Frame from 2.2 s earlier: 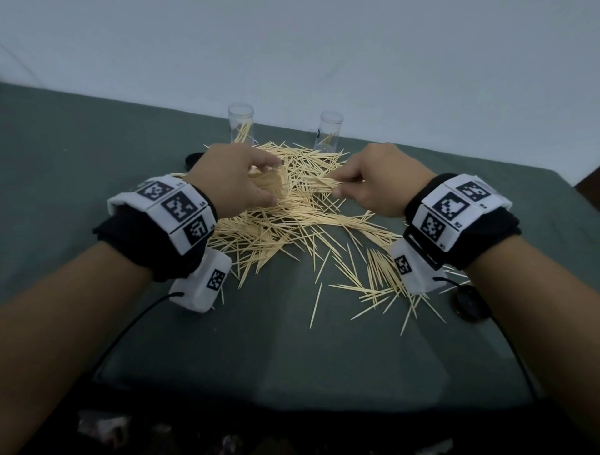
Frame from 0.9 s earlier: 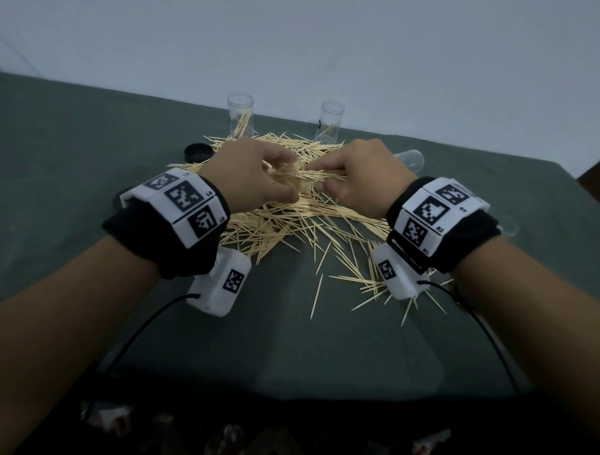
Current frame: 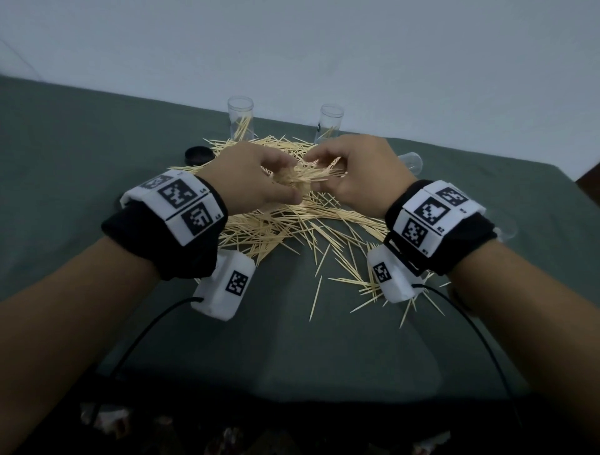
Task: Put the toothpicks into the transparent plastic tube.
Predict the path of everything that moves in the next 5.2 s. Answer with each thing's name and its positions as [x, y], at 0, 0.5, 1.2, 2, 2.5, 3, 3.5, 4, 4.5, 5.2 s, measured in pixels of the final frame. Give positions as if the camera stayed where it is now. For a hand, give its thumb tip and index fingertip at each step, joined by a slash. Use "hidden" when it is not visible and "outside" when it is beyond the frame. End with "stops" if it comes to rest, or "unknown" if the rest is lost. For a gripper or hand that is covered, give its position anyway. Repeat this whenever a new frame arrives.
bunch of wooden toothpicks: [311, 174] [305, 174] [287, 170] [287, 174] [287, 169] [291, 168] hidden hidden hidden hidden
small bunch of wooden toothpicks: hidden hidden hidden hidden hidden hidden hidden hidden [344, 218] [341, 204]
left hand: [310, 197]/[303, 162] [307, 197]/[304, 163] [301, 186]/[296, 164] [305, 193]/[299, 163] [298, 191]/[292, 158] [302, 197]/[300, 159] [298, 190]/[292, 155] [302, 196]/[297, 160] stops
right hand: [310, 182]/[301, 159] [329, 166]/[298, 159] [321, 188]/[284, 151] [320, 179]/[293, 172] [331, 181]/[285, 159] [333, 179]/[294, 165] [325, 259]/[324, 197] [340, 251]/[352, 210] [345, 232]/[336, 219] [342, 216]/[335, 195]

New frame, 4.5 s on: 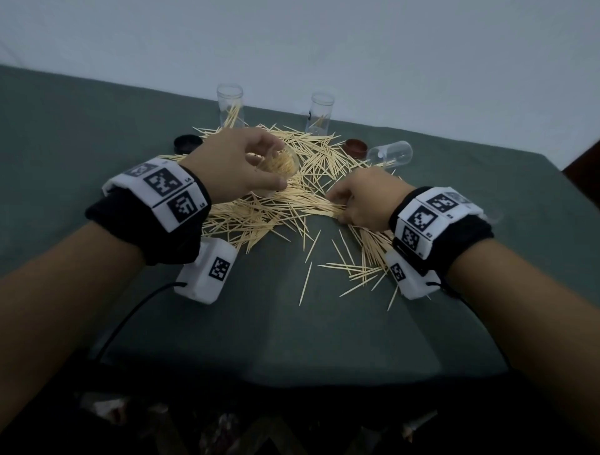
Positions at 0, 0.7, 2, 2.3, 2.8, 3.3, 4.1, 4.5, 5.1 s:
clear plastic tube packed with toothpicks: [276, 168] [274, 164] [257, 158] [267, 166] [276, 172] [279, 171] stops
small bunch of wooden toothpicks: [335, 205] [331, 192] [316, 163] [296, 163] [287, 170] [288, 164] [289, 164] [290, 169] [290, 160]
left hand: [290, 183]/[287, 147] [287, 182]/[284, 145] [271, 175]/[270, 131] [283, 184]/[285, 140] [292, 187]/[291, 155] [296, 185]/[291, 149] [296, 183]/[290, 146] [303, 188]/[300, 155] [303, 181]/[294, 148]
right hand: [336, 220]/[327, 206] [333, 204]/[326, 183] [322, 165]/[317, 161] [309, 162]/[311, 168] [296, 169]/[295, 174] [296, 164]/[292, 156] [303, 164]/[290, 155] [298, 166]/[291, 160] [302, 144]/[292, 124]

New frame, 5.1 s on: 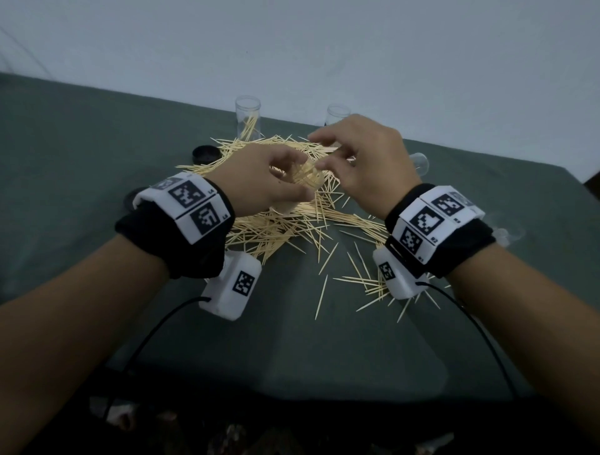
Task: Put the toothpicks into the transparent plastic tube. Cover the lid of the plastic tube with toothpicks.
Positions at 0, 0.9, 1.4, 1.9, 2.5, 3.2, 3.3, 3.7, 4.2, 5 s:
clear plastic tube packed with toothpicks: [299, 182] [296, 176] [299, 176] [312, 181] [414, 218] [433, 229] [425, 225] [426, 206] [432, 201] [523, 168]
dark brown round tube lid: [474, 299] [474, 299] [474, 299] [474, 299] [474, 299] [461, 278] [464, 255] [490, 170] [459, 177] [545, 128]
left hand: [321, 194]/[312, 161] [316, 186]/[307, 152] [316, 186]/[310, 155] [329, 193]/[324, 160] [430, 238]/[425, 198] [454, 247]/[446, 206] [446, 242]/[437, 201] [452, 217]/[432, 181] [472, 216]/[450, 178] [522, 206]/[512, 122]
right hand: [320, 157]/[311, 137] [345, 172]/[310, 170] [348, 171]/[308, 156] [356, 179]/[315, 169] [459, 197]/[442, 202] [463, 301]/[475, 273] [457, 274]/[458, 242] [491, 180]/[503, 188] [462, 193]/[467, 176] [514, 214]/[543, 124]

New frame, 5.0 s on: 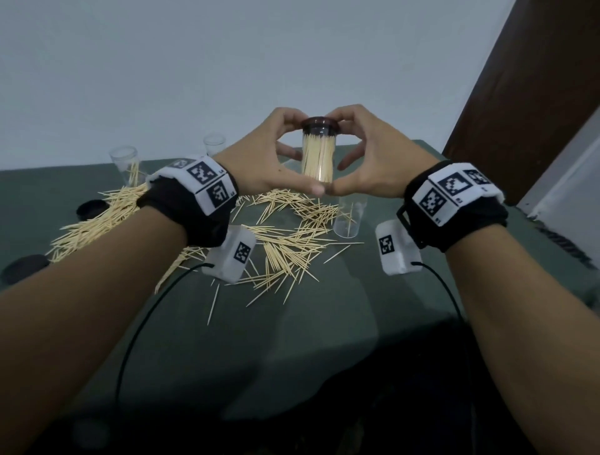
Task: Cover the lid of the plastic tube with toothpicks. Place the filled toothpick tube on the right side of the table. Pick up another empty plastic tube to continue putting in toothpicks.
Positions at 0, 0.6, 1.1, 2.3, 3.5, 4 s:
clear plastic tube packed with toothpicks: [318, 157] [353, 158] [356, 171] [352, 183] stops
dark brown round tube lid: [320, 125] [356, 129] [361, 149] [354, 168] stops
clear empty plastic tube: [350, 217] [350, 217] [346, 210] [210, 213] [178, 216] [192, 221]
left hand: [323, 185]/[309, 123] [349, 186]/[341, 125] [351, 212]/[338, 206] [228, 213]/[220, 175] [199, 214]/[191, 179] [210, 220]/[203, 184]
right hand: [321, 192]/[324, 121] [349, 140]/[362, 125] [350, 162]/[364, 147] [279, 248]/[274, 250] [251, 279]/[245, 288] [257, 245]/[244, 250]

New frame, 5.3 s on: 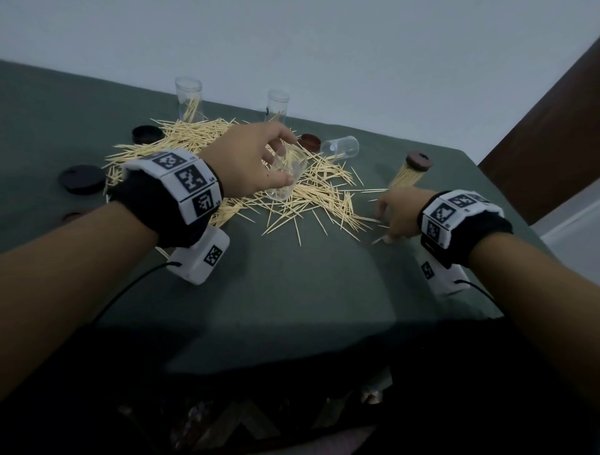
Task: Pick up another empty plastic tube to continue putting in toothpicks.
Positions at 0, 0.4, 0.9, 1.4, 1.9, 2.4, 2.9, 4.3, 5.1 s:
clear empty plastic tube: [286, 173] [278, 170] [262, 161] [247, 151] [240, 145] [237, 142] [223, 129] [232, 142] [233, 146]
left hand: [293, 179]/[294, 139] [282, 178]/[283, 139] [269, 168]/[271, 136] [254, 159]/[257, 126] [245, 154]/[249, 120] [243, 149]/[245, 116] [231, 137]/[231, 104] [237, 150]/[238, 117] [240, 152]/[240, 118]
right hand: [388, 242]/[381, 220] [326, 201]/[316, 196] [320, 176]/[319, 168] [309, 224]/[295, 169] [301, 195]/[284, 160] [277, 210]/[283, 167] [265, 191]/[265, 162] [318, 218]/[313, 163] [287, 189]/[280, 166]

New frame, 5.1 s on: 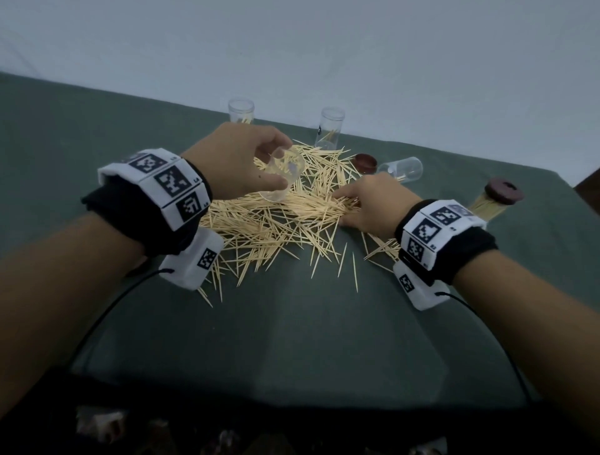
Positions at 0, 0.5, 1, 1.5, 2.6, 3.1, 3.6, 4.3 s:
clear empty plastic tube: [281, 174] [282, 175] [283, 175] [282, 171] [273, 177] [279, 182] [280, 178] [292, 182]
bunch of wooden toothpicks: [341, 205] [344, 208] [342, 204] [344, 196] [342, 163] [343, 152] [323, 172] [309, 179]
left hand: [288, 182]/[291, 144] [290, 184]/[293, 146] [290, 184]/[294, 145] [286, 182]/[290, 143] [284, 193]/[286, 155] [293, 197]/[291, 162] [292, 189]/[288, 158] [310, 200]/[302, 164]
right hand: [338, 220]/[330, 193] [339, 225]/[339, 203] [342, 218]/[340, 193] [347, 206]/[341, 185] [330, 166]/[331, 154] [334, 157]/[332, 151] [316, 179]/[318, 163] [309, 186]/[303, 181]

